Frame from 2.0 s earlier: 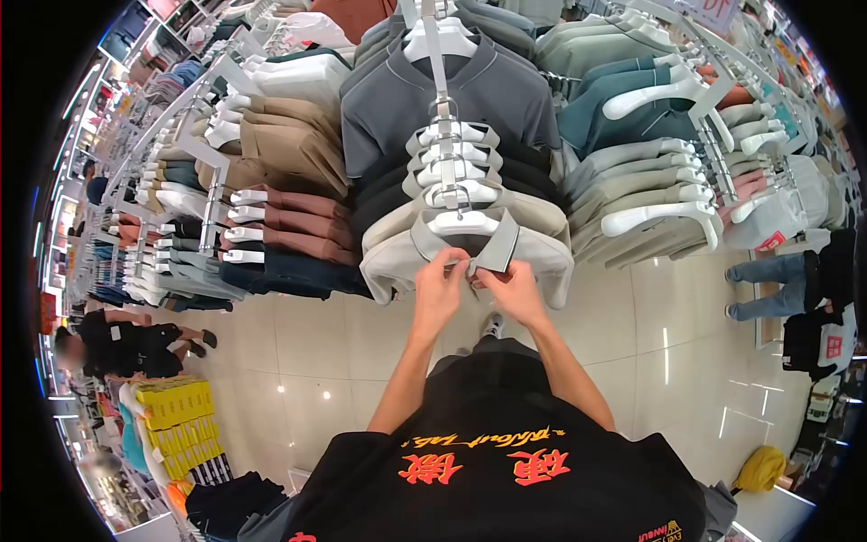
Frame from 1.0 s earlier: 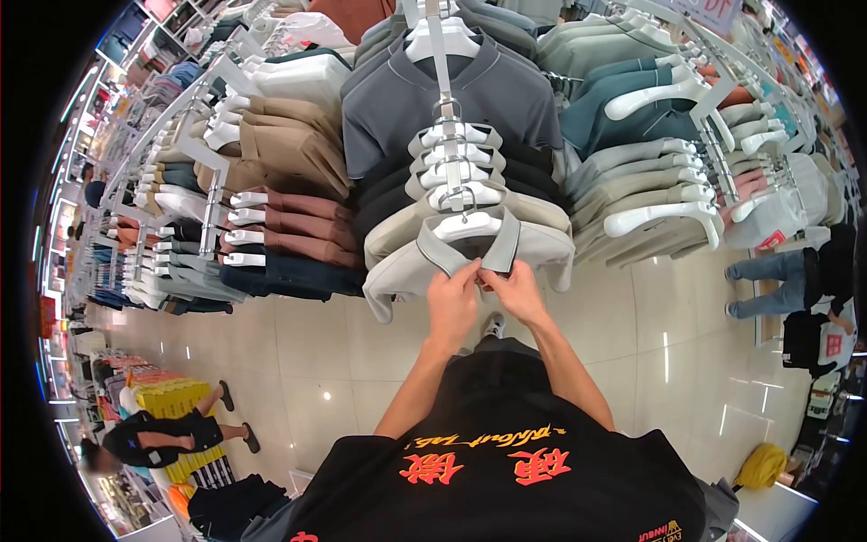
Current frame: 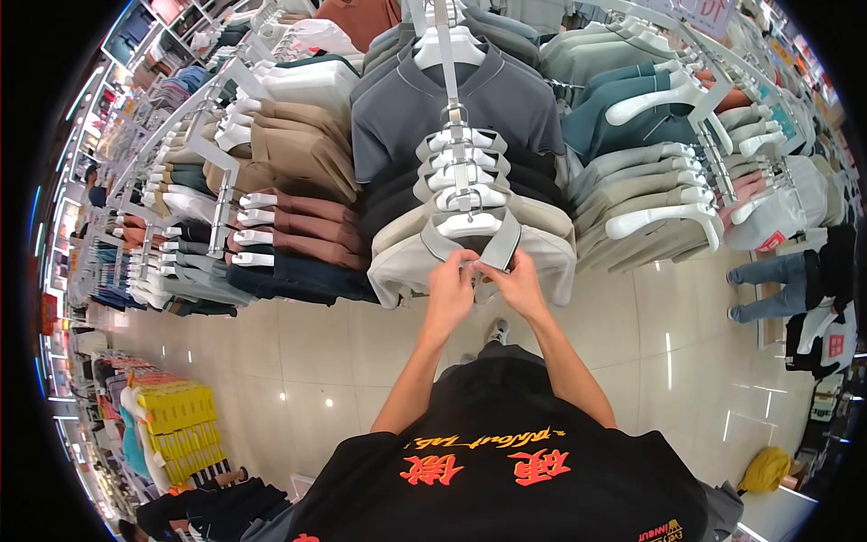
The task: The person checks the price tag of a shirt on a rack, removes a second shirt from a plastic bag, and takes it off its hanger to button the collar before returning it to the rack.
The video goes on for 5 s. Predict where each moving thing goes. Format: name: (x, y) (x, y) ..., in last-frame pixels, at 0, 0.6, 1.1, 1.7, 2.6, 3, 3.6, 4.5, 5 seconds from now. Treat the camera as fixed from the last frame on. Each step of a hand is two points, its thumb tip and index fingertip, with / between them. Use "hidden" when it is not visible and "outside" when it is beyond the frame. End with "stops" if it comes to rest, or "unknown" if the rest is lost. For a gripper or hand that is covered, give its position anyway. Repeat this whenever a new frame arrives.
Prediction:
light gray polo shirt: (474, 271) (481, 277) (471, 284) (484, 278) (497, 268) (476, 261) (465, 257) (469, 275) (464, 271)
left hand: (471, 264)/(473, 257) (479, 270)/(478, 260) (436, 280)/(424, 251) (467, 264)/(475, 252) (477, 252)/(472, 241) (469, 222)/(455, 212) (461, 284)/(445, 254) (466, 284)/(461, 273) (374, 282)/(355, 256)
right hand: (477, 266)/(482, 257) (487, 276)/(493, 253) (512, 259)/(532, 242) (536, 259)/(536, 235) (531, 262)/(541, 228) (474, 263)/(488, 236) (483, 263)/(487, 260) (473, 250)/(476, 241) (555, 265)/(565, 243)

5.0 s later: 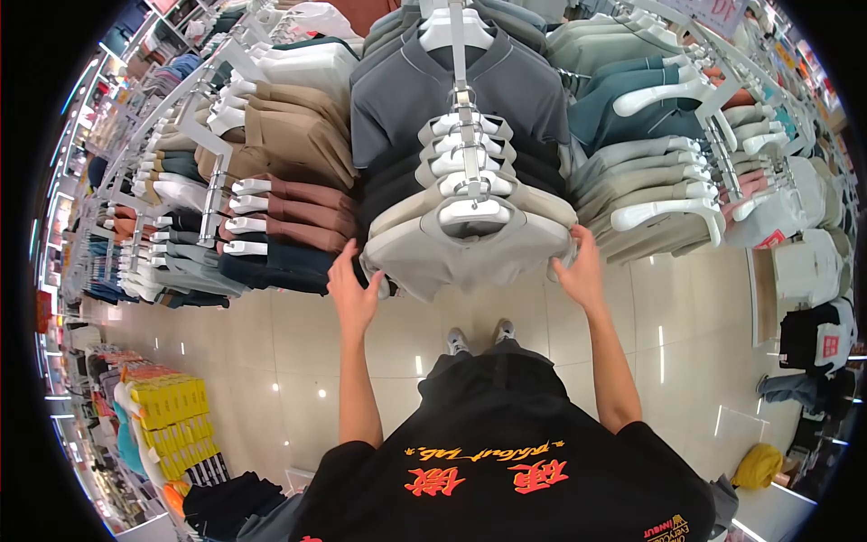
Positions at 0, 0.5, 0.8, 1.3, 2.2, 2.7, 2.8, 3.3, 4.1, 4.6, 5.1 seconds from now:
light gray polo shirt: (467, 260) (474, 256) (472, 265) (470, 280) (476, 283) (490, 261) (491, 264) (496, 277) stops
left hand: (373, 271)/(354, 243) (388, 286)/(373, 279) (423, 293)/(409, 283) (443, 309)/(438, 300) (455, 363)/(434, 349) (527, 368)/(523, 358) (524, 362)/(525, 360) (524, 371)/(527, 372) (513, 362)/(523, 365) (515, 375)/(510, 372) (520, 372)/(518, 365)
right hand: (561, 256)/(571, 234) (572, 260)/(584, 253) (529, 293)/(532, 292) (511, 298)/(517, 288) (519, 350)/(525, 343) (522, 340)/(516, 340) (521, 339)/(517, 339) (526, 356)/(523, 347) (527, 354)/(529, 348) (523, 358)/(524, 346) (536, 352)/(534, 344)

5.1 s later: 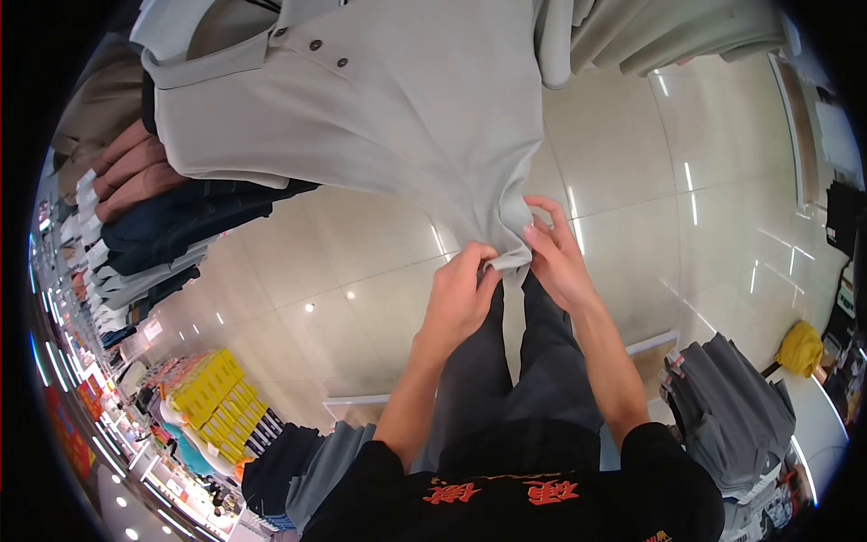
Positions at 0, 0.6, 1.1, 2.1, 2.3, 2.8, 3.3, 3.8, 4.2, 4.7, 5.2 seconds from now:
light gray polo shirt: (400, 102) (409, 141) (383, 149) (388, 54) stops
left hand: (499, 269)/(491, 258) (372, 313)/(381, 286) (345, 328)/(346, 315) (776, 190)/(778, 183) (809, 115)/(808, 112) unknown
right hand: (523, 228)/(519, 209) (603, 301)/(607, 257) (578, 262)/(582, 230) (757, 271)/(751, 263) (805, 206)/(800, 197) unknown

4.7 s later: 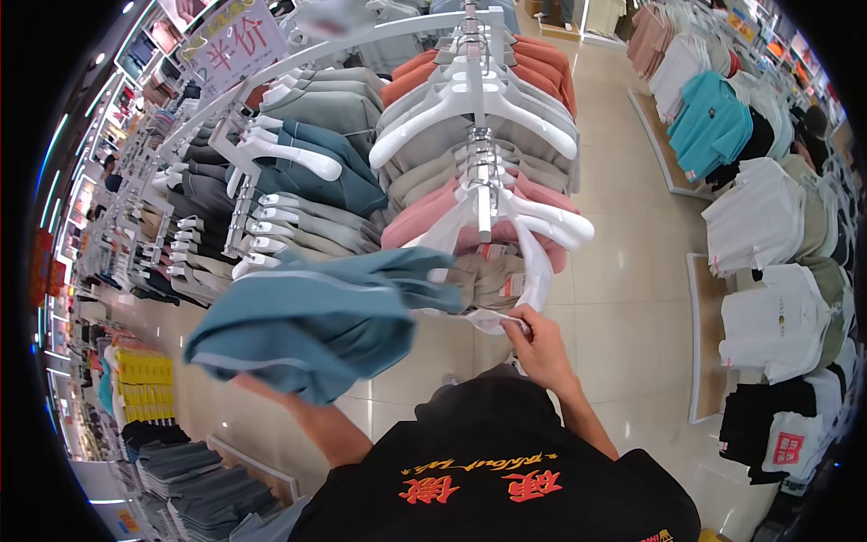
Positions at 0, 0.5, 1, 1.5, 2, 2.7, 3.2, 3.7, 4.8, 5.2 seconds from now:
teal polo shirt: (312, 322) (261, 404) (304, 388) (322, 405) (293, 428) (261, 359) (246, 317) (243, 322) (247, 335) (236, 328)
white plastic bag with red logo: (501, 285) (485, 266) (470, 249) (476, 260) stops
left hand: (251, 334)/(244, 338) (236, 388)/(228, 389) (261, 379)/(253, 376) (310, 427)/(285, 398) (260, 432)/(258, 421) (241, 376)/(236, 369) (216, 339)/(210, 320) (213, 324)/(227, 320) (219, 341)/(223, 339) (233, 334)/(234, 334)
right hand: (505, 323)/(506, 321) (492, 228)/(495, 235) (471, 270)/(492, 238) (327, 353)/(313, 342) (307, 405)/(288, 396) (277, 339)/(278, 339) (289, 294)/(279, 284) (280, 308)/(273, 298) (267, 297)/(278, 279) (250, 156)/(255, 137)

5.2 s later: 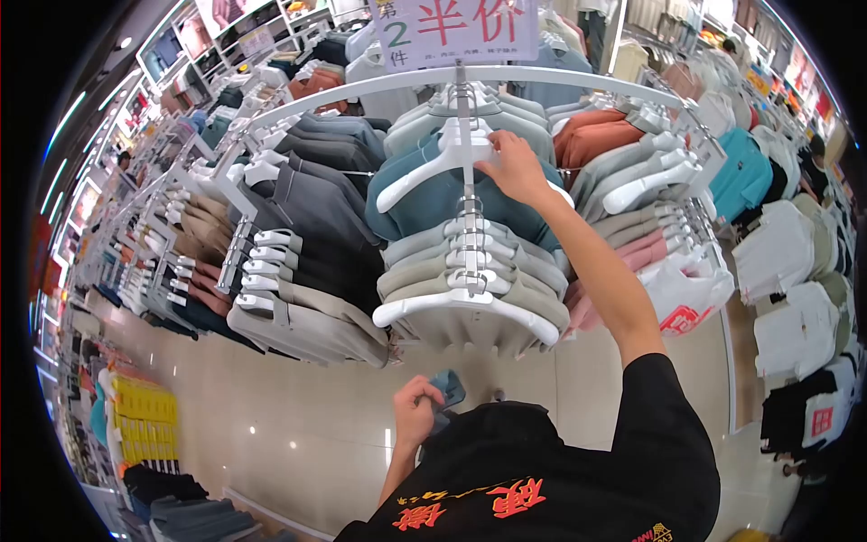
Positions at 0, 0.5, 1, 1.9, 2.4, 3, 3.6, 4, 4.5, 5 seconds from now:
teal polo shirt: (446, 390) (453, 370) (466, 360) (419, 448) (382, 463) (369, 455) (396, 419) (457, 419) (465, 376) (473, 344)
white plastic hanger: (463, 149) (520, 144) (637, 291) (494, 384) (470, 398) (452, 399) (463, 398) (459, 372) (469, 320) (473, 310)
left hand: (429, 399)/(439, 400) (420, 373)/(430, 370) (421, 351)/(432, 350) (379, 419)/(374, 424) (344, 429)/(333, 435) (308, 412)/(303, 413) (321, 381)/(321, 363) (410, 386)/(417, 365) (439, 336)/(437, 315) (437, 333)/(423, 306)
right hand: (482, 161)/(492, 140) (537, 159)/(548, 147) (635, 318)/(647, 301) (498, 411)/(509, 386) (468, 424)/(475, 397) (463, 415)/(468, 395) (486, 410)/(482, 393) (480, 383)/(479, 359) (485, 327)/(482, 305) (509, 331)/(530, 306)

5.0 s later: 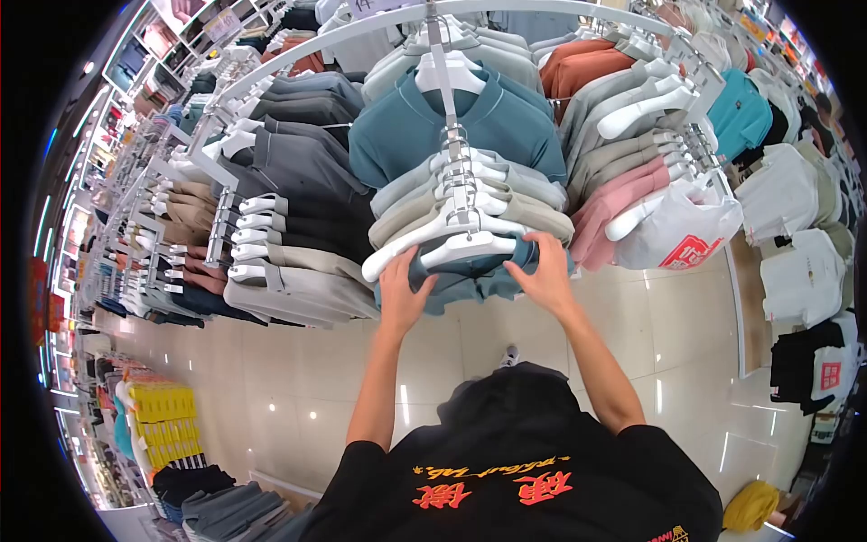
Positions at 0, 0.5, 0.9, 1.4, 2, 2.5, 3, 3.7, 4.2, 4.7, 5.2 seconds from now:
teal polo shirt: (471, 282) (481, 278) (478, 285) (477, 286) (483, 283) (476, 293) (477, 290) (479, 286) (477, 298) (478, 287) (485, 299)
left hand: (433, 274)/(415, 247) (444, 279)/(437, 293) (449, 285)/(441, 298) (477, 284)/(471, 290) (477, 285)/(480, 287) (477, 304)/(483, 307) (420, 299)/(408, 289) (395, 302)/(386, 295) (400, 333)/(386, 327) (431, 299)/(417, 288) (427, 300)/(409, 287)
right hand: (509, 265)/(529, 237) (497, 261)/(509, 271) (501, 286)/(511, 292) (485, 289)/(495, 288) (487, 296)/(482, 298) (480, 296)/(471, 298) (507, 312)/(511, 308) (558, 267)/(565, 250) (578, 292)/(589, 292) (521, 296)/(531, 285) (526, 346)/(532, 339)

